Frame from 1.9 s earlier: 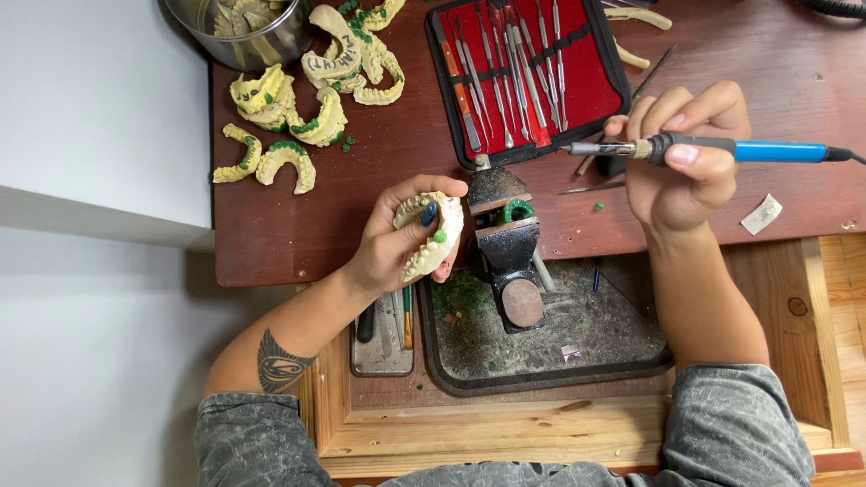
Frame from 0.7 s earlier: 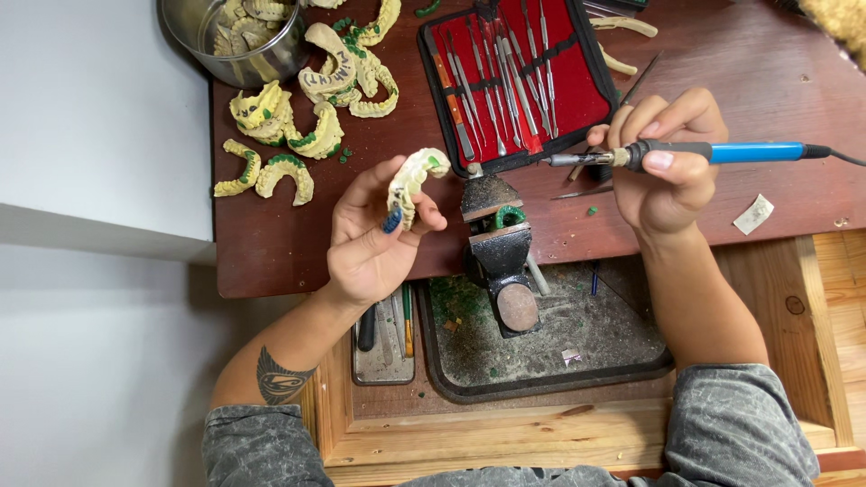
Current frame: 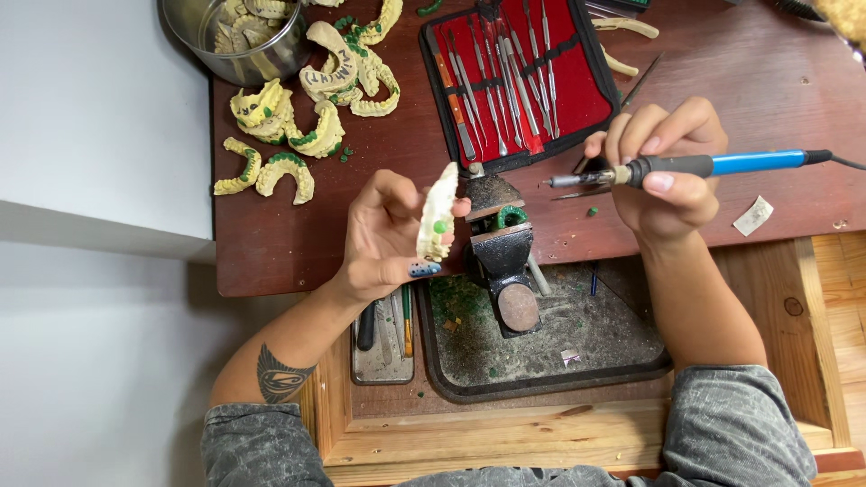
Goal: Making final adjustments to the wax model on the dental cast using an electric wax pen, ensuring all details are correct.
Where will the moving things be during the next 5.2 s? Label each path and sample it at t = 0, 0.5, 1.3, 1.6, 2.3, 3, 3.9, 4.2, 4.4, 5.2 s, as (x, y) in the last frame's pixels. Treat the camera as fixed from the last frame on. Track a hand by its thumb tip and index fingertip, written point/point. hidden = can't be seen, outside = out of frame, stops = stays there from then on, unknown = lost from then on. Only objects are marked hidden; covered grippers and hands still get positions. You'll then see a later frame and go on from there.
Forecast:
cream dental cast with green wax tooth: (437, 216) (432, 230) (453, 242) (455, 248) (458, 245) (458, 245) (456, 246) (456, 246) (457, 251) (457, 255)
blue and gray electric wax pen: (686, 168) (673, 178) (670, 177) (672, 178) (671, 176) (671, 176) (637, 221) (622, 226) stops
left hand: (416, 268)/(412, 208) (442, 284)/(439, 162) (456, 285)/(452, 186) (457, 285)/(466, 206) (462, 281)/(470, 202) (462, 279)/(472, 202) (462, 278)/(469, 211) (460, 280)/(465, 217) (462, 283)/(462, 225) (463, 286)/(459, 233)
right hand: (654, 179)/(658, 149) (630, 197)/(636, 169) (627, 197)/(632, 169) (630, 194)/(635, 170) (626, 194)/(632, 169) (627, 192)/(632, 168) (607, 246)/(611, 206) (591, 251)/(596, 219) stops

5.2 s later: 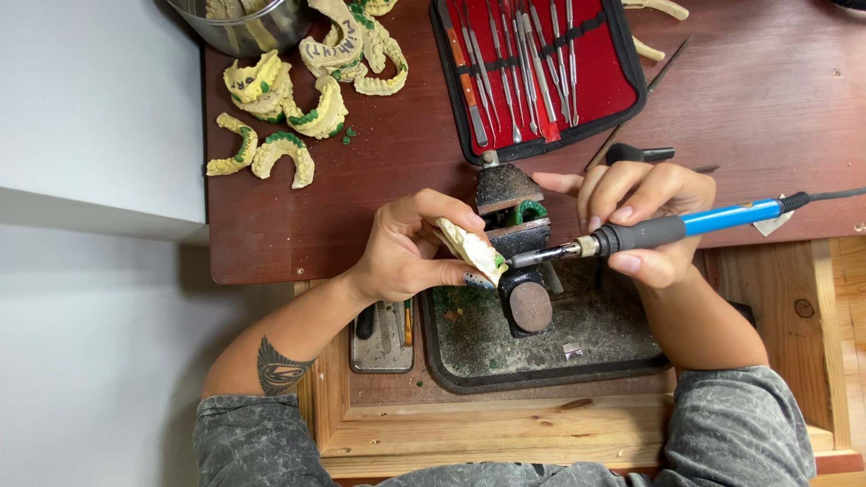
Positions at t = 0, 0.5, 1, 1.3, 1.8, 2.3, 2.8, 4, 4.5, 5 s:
blue and gray electric wax pen: (654, 233) (653, 232) (652, 230) (652, 232) (654, 230) (654, 229) (688, 185) (687, 178) (686, 176) (677, 212)
right hand: (618, 258)/(626, 224) (616, 257)/(625, 222) (614, 254)/(625, 219) (618, 257)/(627, 222) (618, 257)/(627, 222) (617, 255)/(626, 220) (654, 199)/(659, 172) (644, 190)/(653, 164) (642, 187)/(652, 162) (644, 232)/(650, 202)

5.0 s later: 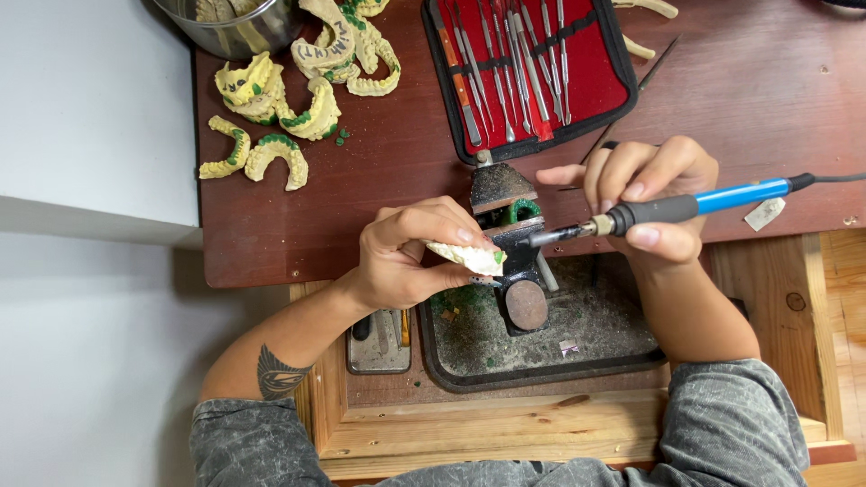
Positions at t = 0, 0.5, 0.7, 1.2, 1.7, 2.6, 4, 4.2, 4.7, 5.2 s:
blue and gray electric wax pen: (667, 210) (652, 226) stops
right hand: (635, 229)/(640, 200) (617, 252)/(627, 217) stops

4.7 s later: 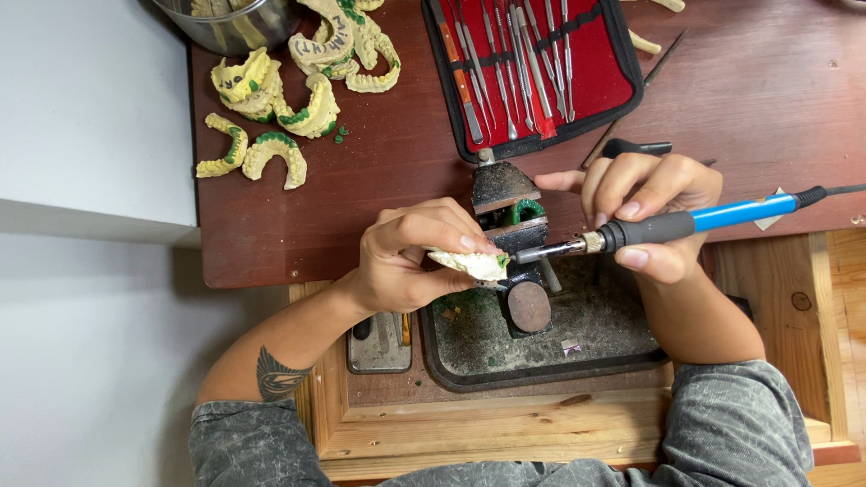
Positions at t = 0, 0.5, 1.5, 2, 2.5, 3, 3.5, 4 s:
cream dental cast with green wax tooth: (472, 264) (473, 263) (461, 241) (469, 227) (470, 226) (465, 232) (468, 241) (471, 260)
blue and gray electric wax pen: (662, 227) (663, 225) (688, 174) (679, 174) stops
left hand: (485, 287)/(469, 249) (485, 284)/(469, 249) (465, 277)/(467, 192) (473, 255)/(463, 172) (473, 267)/(463, 175) (478, 288)/(456, 191) (478, 307)/(454, 195) (465, 311)/(480, 201)
right hand: (627, 253)/(634, 217) (624, 248)/(635, 215) (658, 187)/(664, 159) (638, 187)/(648, 160) stops

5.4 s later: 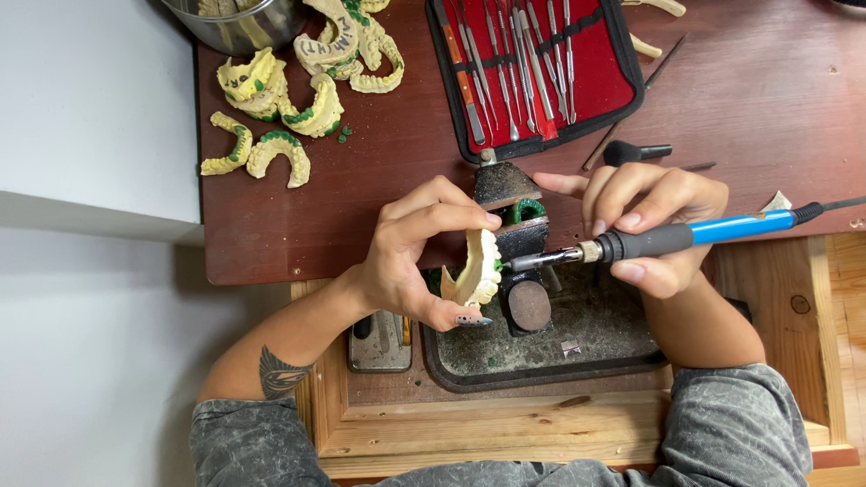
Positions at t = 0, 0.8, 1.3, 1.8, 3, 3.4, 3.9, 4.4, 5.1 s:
blue and gray electric wax pen: (659, 239) (658, 240) (658, 238) (658, 236) (656, 237) (658, 235) (677, 188) (690, 172) (681, 171)
left hand: (477, 318)/(489, 223) (473, 321)/(491, 221) (474, 321)/(489, 222) (473, 322)/(491, 221) (472, 321)/(489, 221) (476, 319)/(491, 223) (481, 334)/(479, 234) (482, 301)/(480, 227) (482, 326)/(484, 220)
right hand: (622, 268)/(632, 231) (623, 264)/(631, 229) (624, 264)/(633, 228) (621, 260)/(631, 227) (622, 261)/(632, 225) (622, 258)/(632, 225) (646, 201)/(655, 174) (657, 182)/(665, 154) (644, 184)/(650, 157)

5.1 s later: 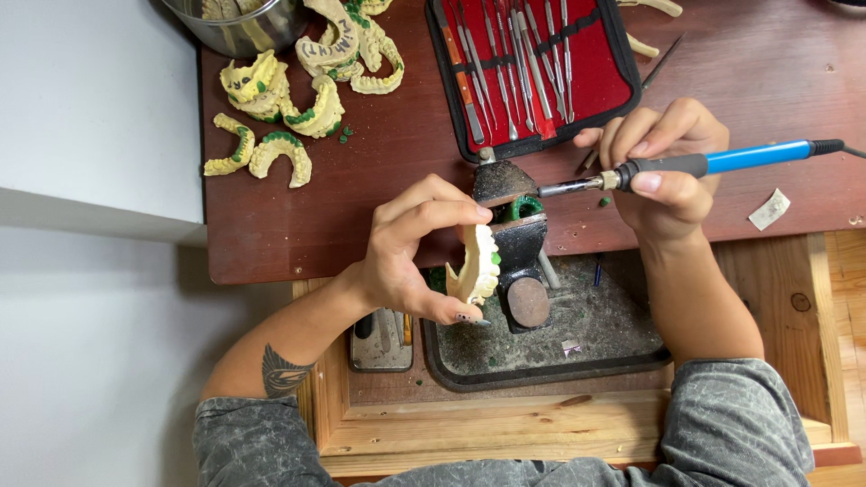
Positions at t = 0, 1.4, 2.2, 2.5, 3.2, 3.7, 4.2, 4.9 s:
cream dental cast with green wax tooth: (476, 266) (450, 276) (449, 268) stops
blue and gray electric wax pen: (677, 168) (678, 167) (632, 254) (629, 254) stops
left hand: (480, 321)/(482, 216) (419, 308)/(481, 237) (410, 278)/(487, 238) stops
right hand: (640, 180)/(646, 154) (636, 178)/(645, 154) (597, 282)/(608, 245) stops

